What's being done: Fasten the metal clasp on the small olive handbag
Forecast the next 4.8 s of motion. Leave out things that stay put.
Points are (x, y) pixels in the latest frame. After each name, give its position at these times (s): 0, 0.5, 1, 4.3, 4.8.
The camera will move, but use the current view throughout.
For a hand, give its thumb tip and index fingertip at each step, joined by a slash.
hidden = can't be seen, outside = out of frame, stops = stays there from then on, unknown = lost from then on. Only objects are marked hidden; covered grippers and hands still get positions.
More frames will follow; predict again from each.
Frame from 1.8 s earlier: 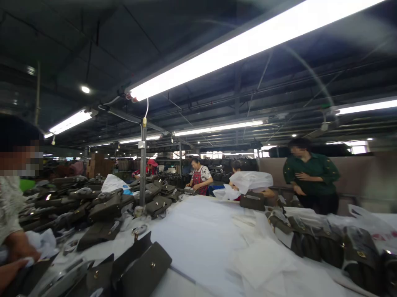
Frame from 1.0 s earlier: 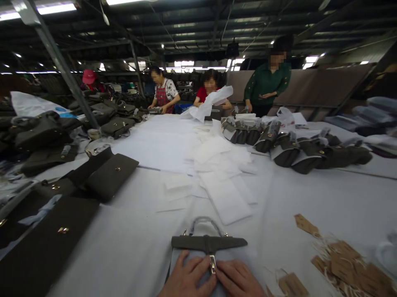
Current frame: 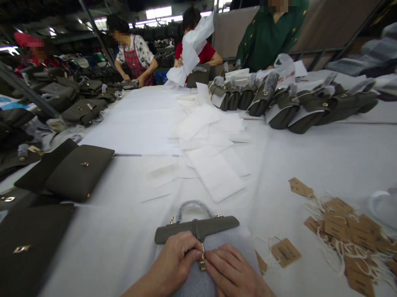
small olive handbag with gold clasp and white protective sheet: (202, 257) (201, 258) (198, 262) (178, 221) (181, 219)
left hand: (200, 249)/(202, 258) (199, 247)/(203, 251) (197, 268)/(200, 252) (170, 211)/(175, 218) (171, 210)/(174, 214)
right hand: (224, 277)/(203, 265) (219, 271)/(203, 257) (209, 268)/(197, 267) unknown

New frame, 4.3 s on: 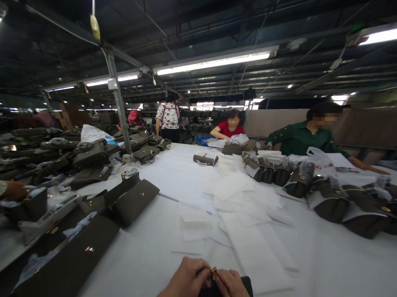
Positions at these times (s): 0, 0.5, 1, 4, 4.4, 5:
small olive handbag with gold clasp and white protective sheet: (216, 286) (217, 288) outside outside stops
left hand: (210, 270)/(213, 282) (209, 270)/(211, 277) (208, 275)/(209, 296) unknown

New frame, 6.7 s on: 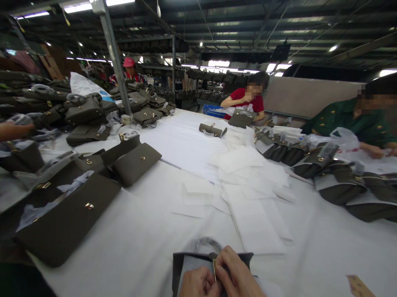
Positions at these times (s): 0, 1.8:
right hand: (217, 262)/(218, 275) (216, 250)/(220, 263)

